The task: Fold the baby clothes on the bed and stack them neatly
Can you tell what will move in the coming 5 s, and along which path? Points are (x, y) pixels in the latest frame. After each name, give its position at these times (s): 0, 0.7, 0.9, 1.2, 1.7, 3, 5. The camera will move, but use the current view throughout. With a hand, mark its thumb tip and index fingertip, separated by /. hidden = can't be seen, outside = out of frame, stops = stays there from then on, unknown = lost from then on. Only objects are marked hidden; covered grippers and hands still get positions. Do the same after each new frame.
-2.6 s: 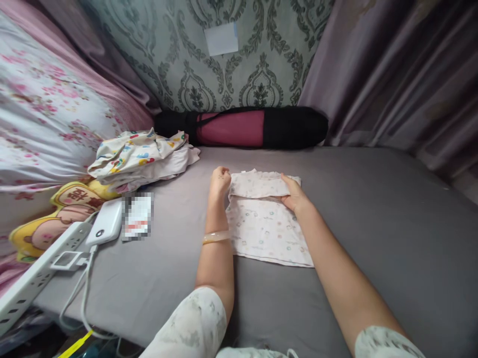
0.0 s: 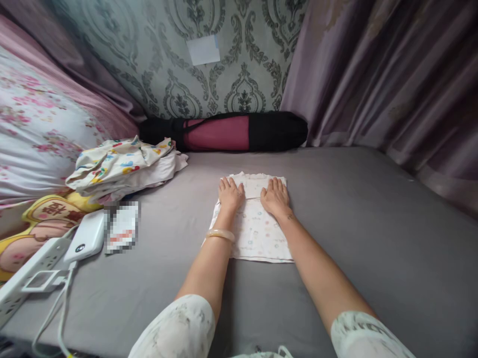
left hand: (241, 185)/(230, 178) (239, 187)/(232, 179) (244, 184)/(243, 175) (249, 187)/(246, 177) (247, 186)/(246, 176) (245, 197)/(241, 184) (204, 255)/(210, 262)
right hand: (264, 189)/(272, 180) (267, 186)/(276, 179) (263, 183)/(264, 176) (257, 188)/(256, 178) (261, 183)/(258, 174) (265, 198)/(263, 187) (304, 261)/(292, 258)

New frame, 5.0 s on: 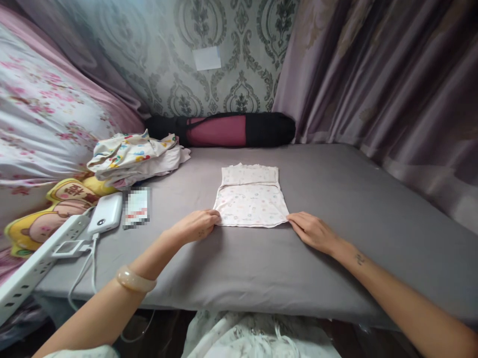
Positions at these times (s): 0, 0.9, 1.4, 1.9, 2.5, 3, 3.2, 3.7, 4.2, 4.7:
white patterned baby shirt: (251, 197) (251, 184) (252, 181) stops
left hand: (213, 224)/(218, 231) (219, 195)/(220, 194) (221, 170)/(224, 173) (226, 167)/(224, 170) (226, 184)/(219, 189) (226, 186)/(224, 186) (223, 190)/(220, 191) (243, 177)/(246, 170) (247, 177)/(244, 170) (248, 177)/(243, 170)
right hand: (294, 223)/(285, 225) (287, 193)/(286, 194) (279, 173)/(277, 176) (277, 169)/(279, 173) (281, 188)/(283, 192) (281, 187)/(280, 187) (282, 192)/(282, 192) (250, 177)/(246, 168) stops

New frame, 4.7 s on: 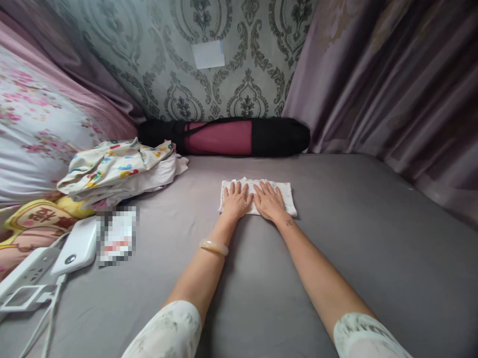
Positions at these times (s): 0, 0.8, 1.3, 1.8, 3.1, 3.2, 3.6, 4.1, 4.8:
left hand: (252, 195)/(247, 185) (242, 191)/(231, 183) (236, 190)/(227, 184) (242, 187)/(232, 180) (252, 188)/(246, 182) (244, 182)/(241, 176) (227, 178)/(225, 174) (214, 179)/(214, 176) (211, 180)/(212, 176)
right hand: (256, 195)/(254, 185) (270, 190)/(276, 183) (275, 192)/(281, 184) (269, 189)/(275, 181) (259, 192)/(261, 183) (251, 190)/(254, 181) (245, 193)/(249, 183) unknown

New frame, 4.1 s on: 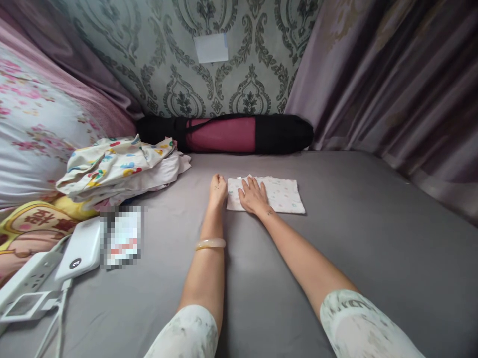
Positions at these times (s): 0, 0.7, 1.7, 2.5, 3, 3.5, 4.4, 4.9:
left hand: (220, 177)/(219, 175) (218, 178)/(218, 174) (250, 188)/(250, 178) (261, 193)/(258, 185) (253, 190)/(245, 182) (247, 188)/(236, 181) (260, 194)/(254, 183) (259, 191)/(254, 184)

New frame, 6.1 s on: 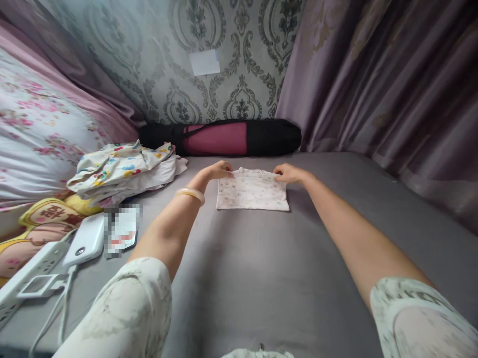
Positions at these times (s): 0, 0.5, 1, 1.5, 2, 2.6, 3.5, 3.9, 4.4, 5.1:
white patterned baby shirt: (252, 189) (256, 176) (256, 210) stops
left hand: (232, 177)/(233, 175) (230, 170)/(232, 167) (228, 220)/(237, 220) (244, 207)/(248, 201) (254, 204)/(252, 195) (245, 200)/(237, 192) (240, 199)/(232, 189) (244, 202)/(237, 193) (251, 205)/(245, 194) (255, 207)/(252, 197)
right hand: (278, 179)/(272, 178) (291, 174)/(282, 171) (297, 224)/(284, 226) (272, 209)/(264, 201) (258, 207)/(254, 196) (269, 202)/(272, 193) (274, 199)/(278, 190) (271, 202)/(275, 193) (265, 203)/(267, 193) (262, 206)/(261, 196)

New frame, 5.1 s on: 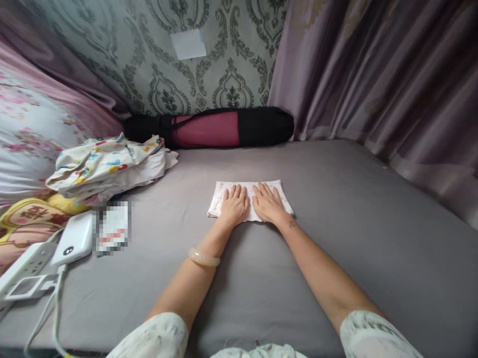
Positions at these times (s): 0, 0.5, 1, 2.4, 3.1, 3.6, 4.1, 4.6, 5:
left hand: (248, 198)/(245, 188) (236, 189)/(239, 181) (220, 185)/(223, 177) (203, 184)/(201, 181) (209, 186)/(208, 181) (212, 186)/(211, 182) stops
right hand: (255, 197)/(254, 186) (246, 195)/(247, 184) (239, 195)/(243, 185) (214, 194)/(219, 183) (232, 193)/(237, 182) (243, 193)/(246, 183) (251, 195)/(254, 185) (266, 193)/(272, 183) (249, 199)/(251, 186)

